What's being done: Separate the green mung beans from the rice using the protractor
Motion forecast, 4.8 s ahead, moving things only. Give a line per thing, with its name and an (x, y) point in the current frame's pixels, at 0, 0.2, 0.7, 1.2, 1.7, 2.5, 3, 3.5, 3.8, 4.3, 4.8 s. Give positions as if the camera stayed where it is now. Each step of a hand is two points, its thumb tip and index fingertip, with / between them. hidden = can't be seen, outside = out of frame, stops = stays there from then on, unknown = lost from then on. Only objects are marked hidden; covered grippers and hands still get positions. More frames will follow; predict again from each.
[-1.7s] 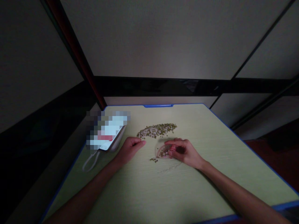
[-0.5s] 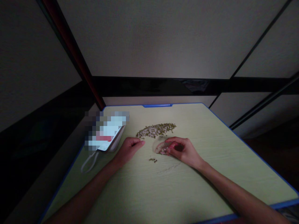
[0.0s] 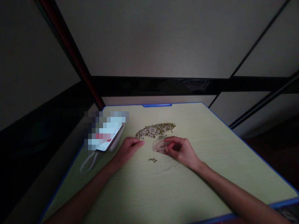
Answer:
clear plastic protractor: (162, 146) (162, 144) (164, 143) (165, 142) (165, 141) (162, 144) (167, 138) (164, 140) (173, 140) (172, 142) (173, 143)
right hand: (166, 149)/(163, 144) (167, 148)/(165, 143) (168, 147)/(168, 142) (169, 146)/(169, 141) (169, 143)/(168, 139) (168, 147)/(165, 142) (172, 139)/(170, 134) (168, 143)/(168, 138) (177, 142)/(172, 138) (178, 145)/(173, 142) (177, 145)/(171, 141)

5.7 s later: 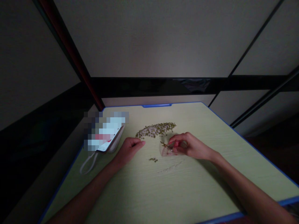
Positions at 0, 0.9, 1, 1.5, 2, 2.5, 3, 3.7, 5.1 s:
clear plastic protractor: (168, 147) (159, 141) (159, 143) (160, 146) (164, 152) (160, 148) (161, 154) (170, 162) (163, 158)
right hand: (174, 150)/(168, 148) (165, 144)/(159, 139) (165, 145)/(159, 140) (167, 150)/(159, 147) (171, 153)/(162, 152) (167, 149)/(158, 145) (167, 155)/(159, 152) (172, 159)/(166, 163) (168, 158)/(160, 157)

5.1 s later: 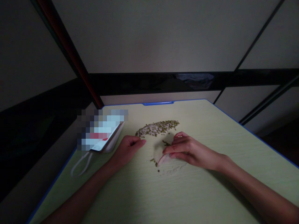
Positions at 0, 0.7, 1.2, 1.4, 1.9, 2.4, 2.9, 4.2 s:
clear plastic protractor: (165, 159) (163, 166) (165, 157) (165, 153) (163, 155) (164, 153) (163, 148) (162, 156)
right hand: (171, 158)/(161, 157) (169, 164)/(156, 167) (172, 158)/(158, 157) (172, 155)/(160, 152) (171, 157)/(158, 153) (172, 154)/(158, 149) (171, 150)/(161, 146) (168, 157)/(156, 153)

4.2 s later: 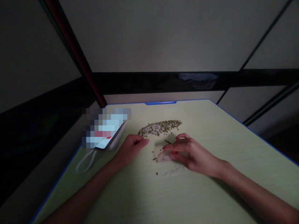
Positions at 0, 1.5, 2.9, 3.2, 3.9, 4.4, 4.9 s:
clear plastic protractor: (165, 155) (162, 151) (161, 157) (161, 154) (161, 148) (161, 169) (158, 155)
right hand: (171, 156)/(159, 152) (170, 153)/(158, 149) (168, 157)/(156, 157) (169, 155)/(156, 151) (170, 151)/(159, 148) (172, 167)/(160, 173) (169, 156)/(156, 155)

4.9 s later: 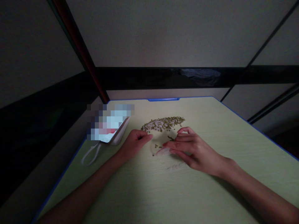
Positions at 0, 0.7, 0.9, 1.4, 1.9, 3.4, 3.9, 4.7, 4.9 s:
clear plastic protractor: (161, 150) (160, 149) (160, 151) (161, 163) (163, 144) (199, 180) (205, 167) (207, 169) (213, 180)
small portion of white rice grains: hidden hidden hidden hidden hidden (196, 184) (202, 181) (210, 176) (218, 190)
right hand: (173, 151)/(160, 149) (171, 150)/(155, 151) (169, 152)/(156, 152) (170, 162)/(157, 162) (171, 149)/(160, 144) (210, 186)/(193, 178) (229, 168)/(209, 163) (215, 166)/(200, 159) (222, 175)/(206, 169)

